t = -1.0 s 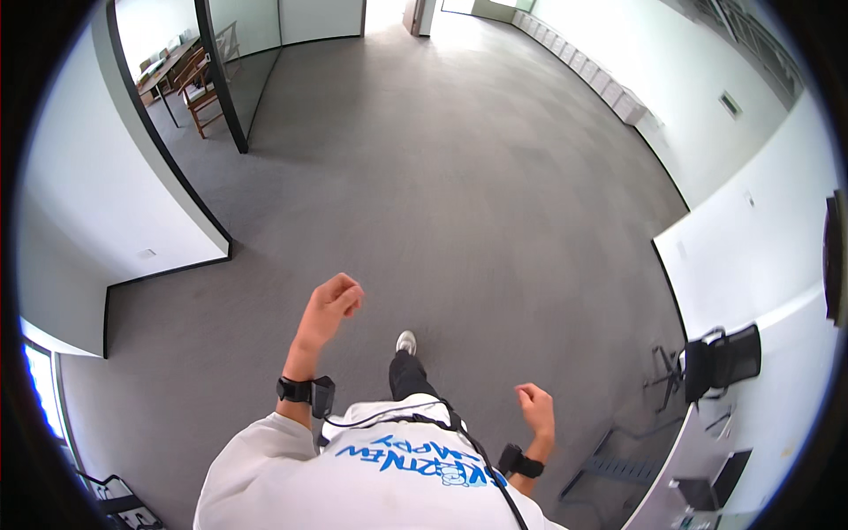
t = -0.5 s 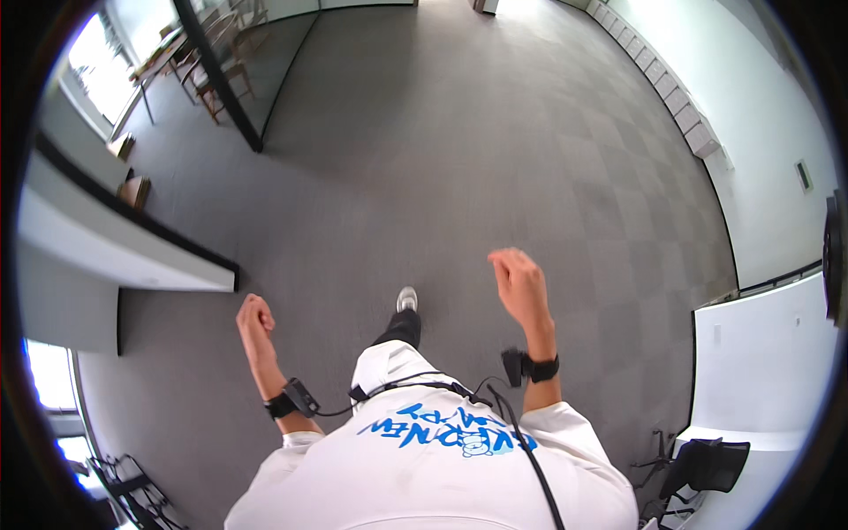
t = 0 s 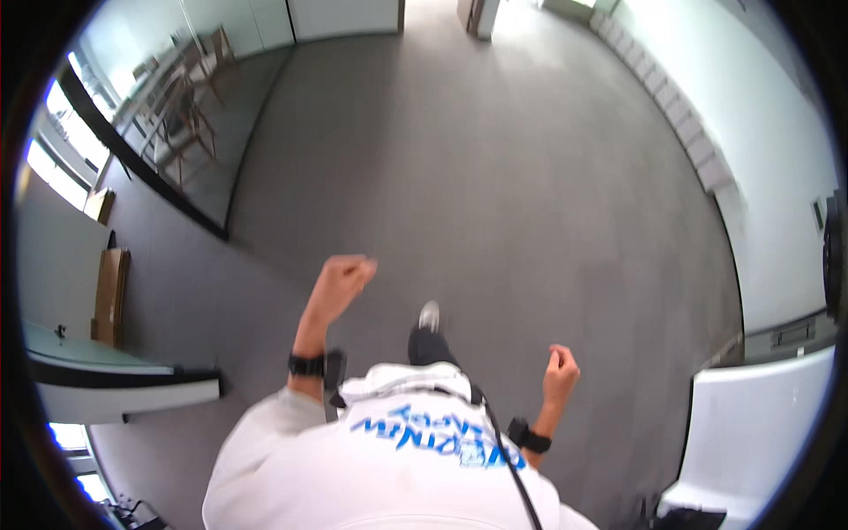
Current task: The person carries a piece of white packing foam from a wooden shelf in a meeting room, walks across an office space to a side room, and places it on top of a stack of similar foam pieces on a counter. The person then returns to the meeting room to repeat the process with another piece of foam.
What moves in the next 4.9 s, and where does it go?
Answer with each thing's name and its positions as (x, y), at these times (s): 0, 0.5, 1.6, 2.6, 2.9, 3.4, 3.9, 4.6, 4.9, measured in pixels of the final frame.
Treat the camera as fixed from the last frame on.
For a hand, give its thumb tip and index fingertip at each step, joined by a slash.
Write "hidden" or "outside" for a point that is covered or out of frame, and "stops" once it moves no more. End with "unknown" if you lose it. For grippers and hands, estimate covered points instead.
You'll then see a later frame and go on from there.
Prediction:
left hand: (366, 258)/(347, 281) (363, 96)/(365, 103) outside outside outside outside outside outside outside
right hand: (558, 349)/(554, 347) (510, 79)/(508, 79) outside outside outside outside outside outside outside

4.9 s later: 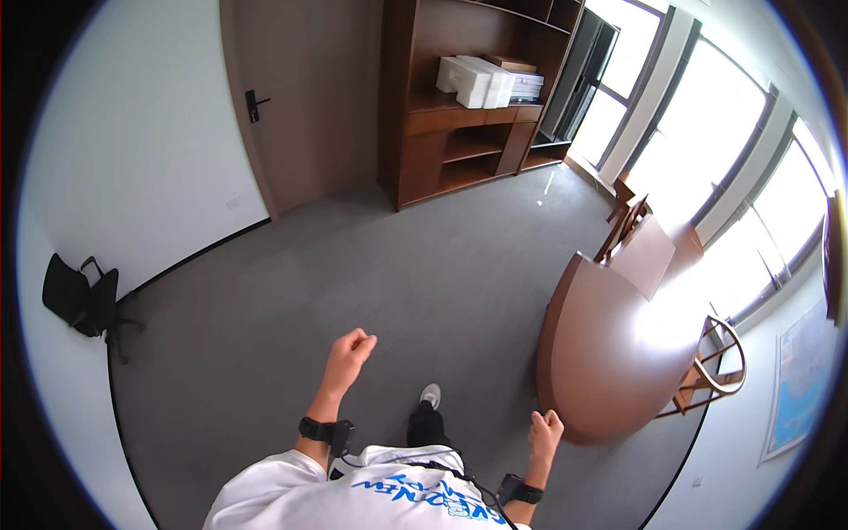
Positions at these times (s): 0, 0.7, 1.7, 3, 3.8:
white packing foam piece: (462, 81) (462, 81) (461, 78) (543, 153) (390, 149)
left hand: (370, 334)/(362, 350) (413, 142)/(413, 147) (460, 72)/(449, 76) (491, 140)/(511, 133) (431, 139)/(433, 148)
right hand: (534, 408)/(547, 422) (514, 172)/(527, 176) (475, 80)/(483, 73) (487, 164)/(477, 178) (355, 141)/(345, 148)

